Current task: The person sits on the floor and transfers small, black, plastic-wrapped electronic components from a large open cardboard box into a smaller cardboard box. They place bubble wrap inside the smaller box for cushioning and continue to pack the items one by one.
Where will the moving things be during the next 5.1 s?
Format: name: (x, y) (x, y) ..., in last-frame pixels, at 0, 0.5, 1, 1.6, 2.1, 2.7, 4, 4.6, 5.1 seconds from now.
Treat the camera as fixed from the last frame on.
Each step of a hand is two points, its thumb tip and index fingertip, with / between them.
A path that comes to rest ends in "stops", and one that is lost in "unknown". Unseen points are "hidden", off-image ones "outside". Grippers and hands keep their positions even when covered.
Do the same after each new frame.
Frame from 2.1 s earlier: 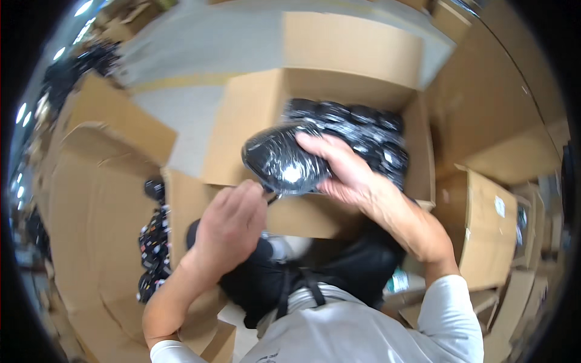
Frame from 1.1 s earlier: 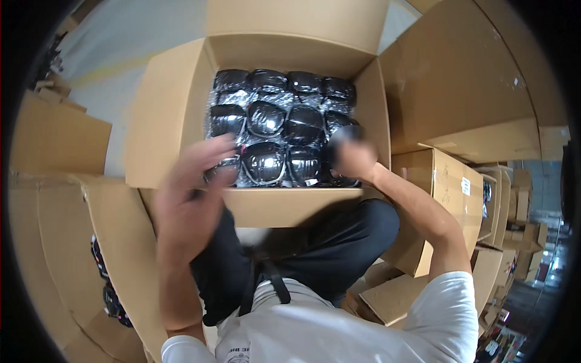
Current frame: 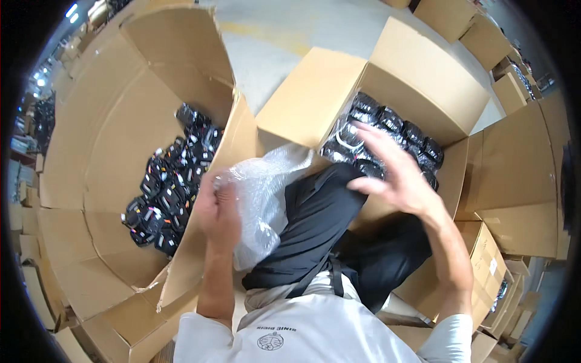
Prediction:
bubble wrap sheet: (259, 200) (315, 113) (405, 132) (403, 143) (389, 151) (396, 153) stops
black plastic-wrapped component: hidden hidden hidden hidden hidden hidden (130, 133) (429, 93) (359, 103)
black plastic-wrapped component: hidden hidden hidden hidden hidden hidden (120, 138) (355, 81) (328, 96)
left hand: (227, 182)/(228, 174) (219, 55)/(221, 34) (336, 30)/(340, 31) (328, 141)/(325, 141) (344, 182)/(343, 174) (153, 159)/(154, 151) (118, 122)/(122, 117) (342, 9)/(353, 33) (319, 43)/(332, 63)
right hand: (356, 187)/(360, 134) (401, 55)/(400, 42) (482, 132)/(481, 128) (426, 203)/(426, 204) (418, 193)/(424, 181) (423, 201)/(427, 197) (372, 151)/(372, 131) (426, 91)/(429, 92) (368, 103)/(364, 107)

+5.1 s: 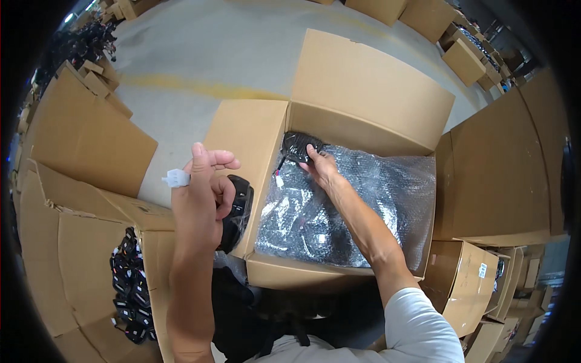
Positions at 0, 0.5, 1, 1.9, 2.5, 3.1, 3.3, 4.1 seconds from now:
black plastic-wrapped component: (236, 211) (272, 191) (350, 157) (340, 153) stops
black plastic-wrapped component: hidden hidden hidden hidden hidden (172, 267) (293, 193) (376, 163)
black plastic-wrapped component: hidden hidden hidden hidden hidden (162, 274) (229, 217) (313, 197)
left hand: (197, 145)/(228, 160) (182, 144)/(214, 139) (234, 139)/(254, 135) (166, 336)/(159, 318) (168, 340)/(166, 325) (149, 304)/(133, 255) (220, 255)/(230, 207) (299, 206)/(307, 184)
right hand: (311, 144)/(307, 149) (314, 170)/(268, 191) (360, 143)/(357, 144) (372, 208)/(374, 205) (375, 225)/(376, 220) (221, 237)/(201, 249) (322, 198)/(303, 185) (375, 176)/(345, 180)

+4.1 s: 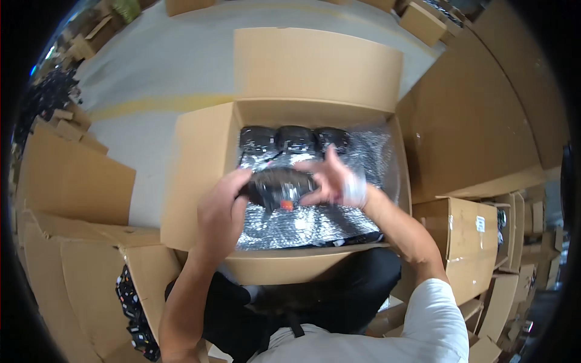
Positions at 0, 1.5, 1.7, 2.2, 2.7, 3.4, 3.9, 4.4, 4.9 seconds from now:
black plastic-wrapped component: (280, 187) (373, 147) stops
black plastic-wrapped component: hidden hidden hidden hidden (62, 280) (328, 176) (260, 179) (262, 181) (265, 183)
black plastic-wrapped component: hidden hidden hidden hidden (92, 316) (189, 179) (178, 207) (224, 200) (308, 180)
black plastic-wrapped component: hidden hidden hidden hidden (124, 323) (199, 217) (197, 235) (237, 260) (207, 215)
left hand: (250, 197)/(250, 175) (148, 286)/(143, 272) (152, 278)/(149, 273) (132, 295)/(130, 293) (44, 295)/(46, 291) (113, 181)/(120, 169) (123, 192)/(129, 179) (116, 211)/(118, 197) (164, 160)/(181, 153)
right hand: (327, 152)/(303, 164) (369, 214)/(371, 203) (367, 216)/(370, 207) (358, 217)/(361, 207) (197, 293)/(178, 237) (339, 142)/(331, 154) (265, 185)/(277, 176) (248, 210)/(217, 177) (317, 154)/(317, 162)

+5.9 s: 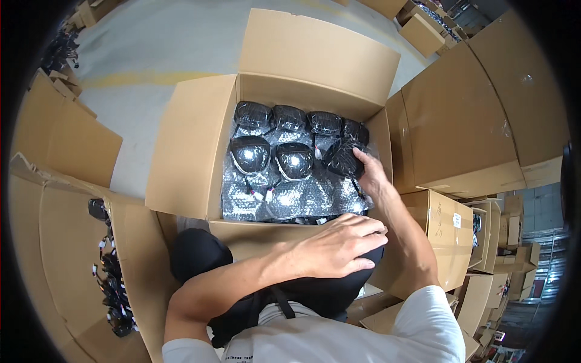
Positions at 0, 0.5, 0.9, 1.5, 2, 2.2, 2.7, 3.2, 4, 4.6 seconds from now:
black plastic-wrapped component: (344, 158) (323, 163) stops
black plastic-wrapped component: hidden hidden hidden hidden (107, 252) (69, 254) (288, 208) (358, 168) stops
black plastic-wrapped component: hidden hidden hidden hidden (120, 281) (90, 296) (220, 241) (266, 207) (274, 148) (259, 194)
left hand: (369, 267)/(382, 242) (192, 248)/(191, 235) (135, 260)/(126, 252) (140, 246)/(145, 248) (102, 259)/(104, 253) (61, 265)/(59, 247) (245, 197)/(251, 156) (275, 155)/(275, 145) (233, 114)/(245, 121) (202, 103)/(212, 108)
right hand: (353, 148)/(348, 146) (341, 162)/(341, 171) (353, 188)/(355, 190) (359, 190)/(360, 191) (346, 183)/(347, 180) (242, 197)/(237, 196) (334, 178)/(297, 160) (363, 158)/(375, 152) (269, 158)/(281, 131) (259, 193)/(266, 192)

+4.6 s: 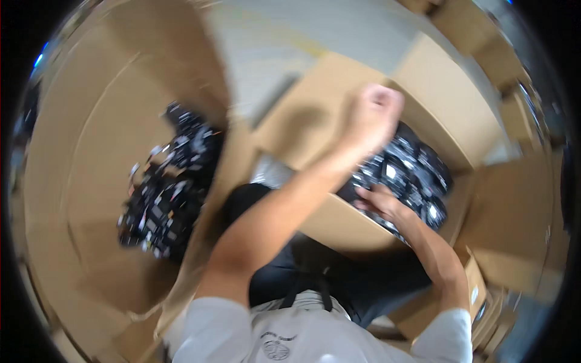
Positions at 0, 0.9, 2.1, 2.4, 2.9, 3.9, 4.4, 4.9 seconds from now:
black plastic-wrapped component: hidden hidden hidden (242, 166) (203, 106) (387, 209) stops
black plastic-wrapped component: hidden hidden hidden (233, 165) (172, 83) (439, 95) (447, 147) (444, 209)
black plastic-wrapped component: hidden hidden hidden (218, 167) (131, 106) (422, 93) (444, 141) (440, 138)
left hand: (401, 97)/(400, 106) (236, 182)/(218, 168) (239, 179)/(237, 169) (225, 173)/(224, 172) (106, 136)/(153, 91) (385, 76)/(404, 74) (407, 116)/(427, 134) (418, 122)/(419, 119)
right hand: (360, 190)/(360, 192) (341, 215)/(350, 199) (342, 214)/(353, 201) (341, 215)/(353, 201) (286, 175)/(295, 131) (391, 204)/(392, 211) (442, 185)/(436, 150) (444, 211)/(446, 200)

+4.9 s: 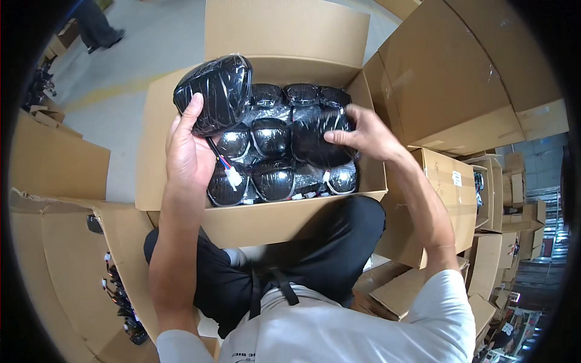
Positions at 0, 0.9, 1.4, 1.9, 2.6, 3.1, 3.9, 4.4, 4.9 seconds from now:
black plastic-wrapped component: (322, 136) (311, 178) stops
black plastic-wrapped component: (213, 93) (330, 144) (345, 174) stops
bubble wrap sheet: (183, 219) (183, 219) (183, 219) (183, 219) (183, 219) (196, 232) (169, 326) (187, 59) (293, 125)
left hand: (196, 98)/(208, 89) (322, 154)/(316, 140) (323, 188)/(321, 178) (314, 159)/(317, 135) (208, 249)/(200, 246) (201, 249)/(196, 247) (116, 339)/(104, 327) unknown
right hand: (322, 139)/(325, 123) (343, 127)/(331, 117) (343, 171)/(348, 156) (331, 173)/(337, 149) (336, 156)/(341, 136) (340, 161)/(344, 147) (176, 290)/(141, 256) outside (361, 161)/(360, 161)

